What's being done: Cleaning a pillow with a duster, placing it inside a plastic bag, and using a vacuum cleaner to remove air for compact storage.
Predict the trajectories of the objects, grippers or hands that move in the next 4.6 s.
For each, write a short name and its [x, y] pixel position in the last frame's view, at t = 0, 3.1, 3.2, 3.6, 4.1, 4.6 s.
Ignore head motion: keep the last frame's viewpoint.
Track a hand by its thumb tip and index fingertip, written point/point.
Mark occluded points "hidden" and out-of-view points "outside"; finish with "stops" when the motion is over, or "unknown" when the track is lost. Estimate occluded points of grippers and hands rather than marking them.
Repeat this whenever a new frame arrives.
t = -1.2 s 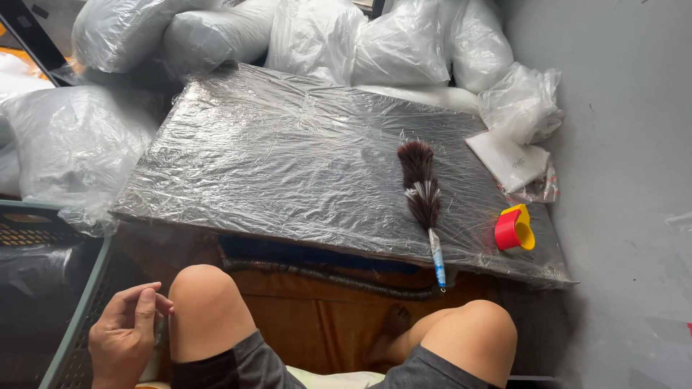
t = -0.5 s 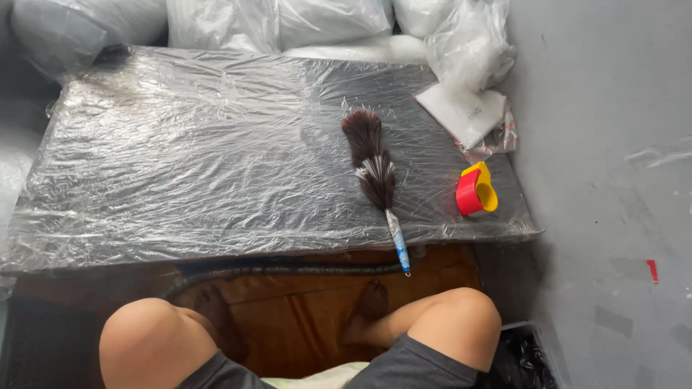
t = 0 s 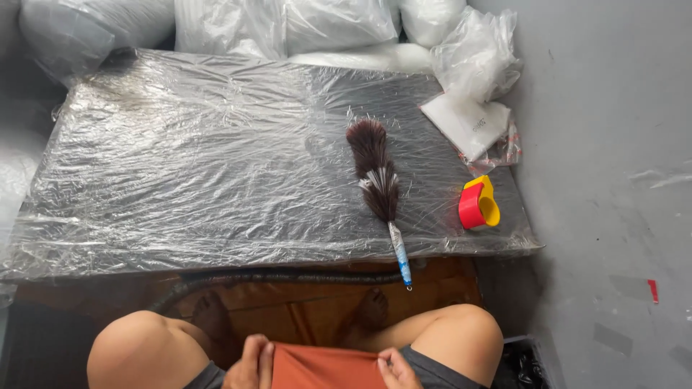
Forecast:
white pillow in clear plastic bag: [230, 26] outside outside [292, 139] [312, 138] [299, 154]
left hand: [266, 334]/[263, 326] [320, 258]/[317, 263] [320, 263]/[321, 260] [200, 145]/[181, 145] [252, 178]/[226, 187] [295, 167]/[250, 141]
right hand: [385, 358]/[382, 351] outside outside [360, 175]/[367, 162] [372, 187]/[392, 183] [368, 208]/[346, 228]

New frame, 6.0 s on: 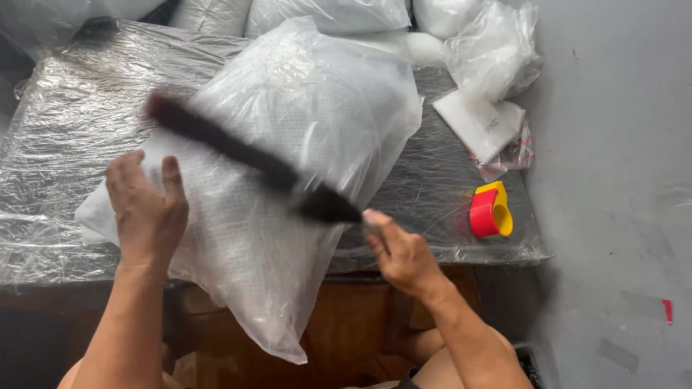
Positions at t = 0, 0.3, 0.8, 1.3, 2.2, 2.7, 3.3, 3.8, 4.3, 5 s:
dark feather duster: [276, 175] [409, 112] [240, 232] [272, 167] [422, 122] [437, 97] [385, 60] [357, 126] [406, 56] [358, 88]
white pillow in clear plastic bag: [270, 173] [261, 170] [273, 160] [262, 169] [237, 149] [222, 162] [226, 153] [233, 140] [223, 150] [261, 137]
left hand: [172, 159]/[142, 154] [195, 165]/[163, 153] [315, 264]/[311, 233] [313, 267]/[308, 249] [180, 249]/[159, 207] [299, 264]/[269, 274] [270, 190]/[244, 216] [234, 171]/[145, 150] [253, 194]/[166, 201] [224, 178]/[193, 139]
right hand: [370, 240]/[370, 213] [414, 188]/[425, 177] [336, 242]/[326, 217] [353, 209]/[351, 182] [449, 189]/[458, 176] [431, 165]/[435, 180] [386, 148]/[395, 158] [402, 206]/[413, 215] [386, 134]/[400, 140] [355, 225]/[365, 220]

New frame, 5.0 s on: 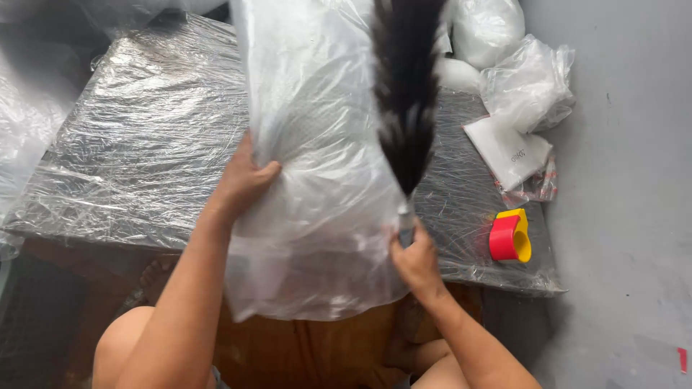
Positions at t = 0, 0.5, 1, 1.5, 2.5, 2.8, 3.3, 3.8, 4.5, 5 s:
dark feather duster: [407, 108] [441, 134] [329, 172] [284, 222] [367, 141] [301, 211] [399, 125] [446, 81] [451, 180] [357, 157]
white pillow in clear plastic bag: [319, 135] [301, 152] [302, 158] [308, 153] [293, 154] [297, 139] [291, 159] [289, 154] [288, 155] [296, 158]
left hand: [276, 167]/[254, 128] [232, 137]/[215, 137] [225, 132]/[194, 132] [178, 117]/[162, 114] [316, 274]/[298, 242] [272, 286]/[266, 260] [277, 313]/[252, 273] [311, 225]/[256, 177] [296, 226]/[235, 187] [206, 157]/[146, 143]
right hand: [385, 232]/[394, 230] [438, 208]/[450, 193] [382, 263]/[381, 231] [369, 254]/[370, 239] [391, 235]/[390, 222] [378, 272]/[383, 252] [432, 209]/[444, 195] [452, 130]/[461, 136] [434, 244]/[431, 249] [303, 264]/[325, 255]

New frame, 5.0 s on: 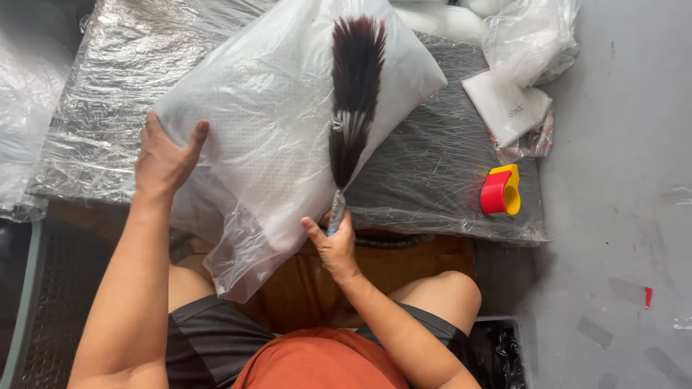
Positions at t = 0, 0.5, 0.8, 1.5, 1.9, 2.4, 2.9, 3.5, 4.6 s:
dark feather duster: [350, 121] [292, 139] [356, 165] [448, 184] [446, 162] [426, 153] [288, 137] [447, 83] [450, 102]
white pillow in clear plastic bag: [292, 124] [320, 149] [276, 182] [268, 212] [271, 196] [272, 176] [282, 163] [279, 151] [292, 119]
left hand: [206, 126]/[148, 115] [209, 132]/[160, 133] [263, 196]/[214, 147] [248, 204]/[197, 178] [296, 251]/[219, 196] [270, 268]/[205, 238] [272, 268]/[213, 239] [258, 284]/[216, 253] [128, 97]/[142, 85]
right hand: [304, 223]/[324, 215] [302, 260]/[303, 247] [387, 249]/[391, 243] [445, 220]/[450, 207] [442, 226]/[450, 216] [425, 228]/[435, 211] [369, 203]/[366, 172] [437, 149]/[445, 151] [407, 198]/[415, 178]

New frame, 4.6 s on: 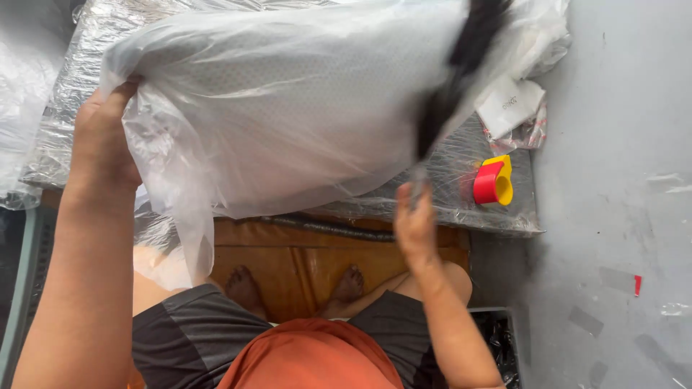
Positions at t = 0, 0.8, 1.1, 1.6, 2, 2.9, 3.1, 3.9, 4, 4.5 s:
dark feather duster: [449, 92] [374, 80] [312, 121] [228, 212] [181, 226] [250, 150] [338, 108] [336, 146] [442, 104] [483, 57]
white pillow in clear plastic bag: [292, 108] [291, 131] [263, 126] [266, 130] [254, 125] [270, 136] [262, 132] [261, 110] [266, 102] [275, 94]
left hand: [130, 84]/[143, 72] [147, 134]/[144, 145] [164, 123]/[99, 70] [226, 239]/[178, 238] [207, 259]/[208, 249] [246, 326]/[247, 333] [189, 317]/[198, 319] [142, 239]/[115, 207] [156, 240]/[111, 179] [267, 176]/[231, 117]
right hand: [405, 188]/[413, 168] [365, 174]/[369, 185] [340, 220]/[342, 232] [301, 290]/[291, 253] [270, 273]/[258, 240] [311, 244]/[310, 208] [354, 217]/[365, 187] [397, 216]/[403, 188] [444, 189]/[457, 169] [461, 139]/[463, 153]

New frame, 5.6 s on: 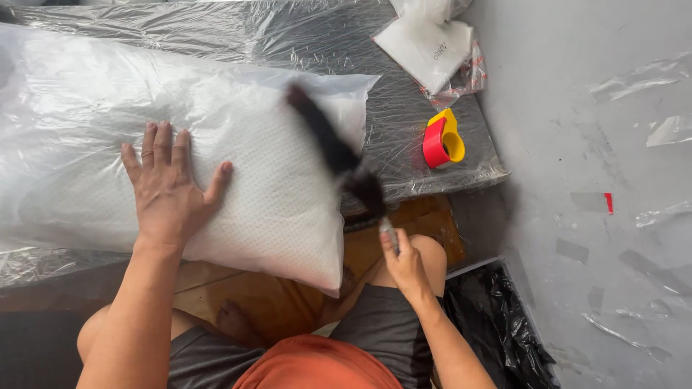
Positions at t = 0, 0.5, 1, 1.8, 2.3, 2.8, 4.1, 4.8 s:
dark feather duster: [348, 168] [400, 123] [365, 138] [382, 134] [383, 111] [274, 100] outside [224, 222]
white pillow in clear plastic bag: [184, 157] [191, 151] [189, 152] [189, 152] [179, 160] [171, 171] [177, 132] [215, 140]
left hand: [230, 167]/[182, 131] [234, 148]/[190, 117] [234, 140]/[191, 117] [230, 139]/[188, 110] [206, 138]/[158, 104] [16, 158]/outside [25, 171]/[73, 186] [59, 182]/[91, 199]
right hand: [384, 238]/[388, 238] [375, 203]/[369, 217] [386, 216]/[388, 214] [391, 215]/[399, 202] [409, 187]/[417, 168] [334, 215]/[338, 176] [381, 111]/[395, 122] [296, 295]/[296, 273]

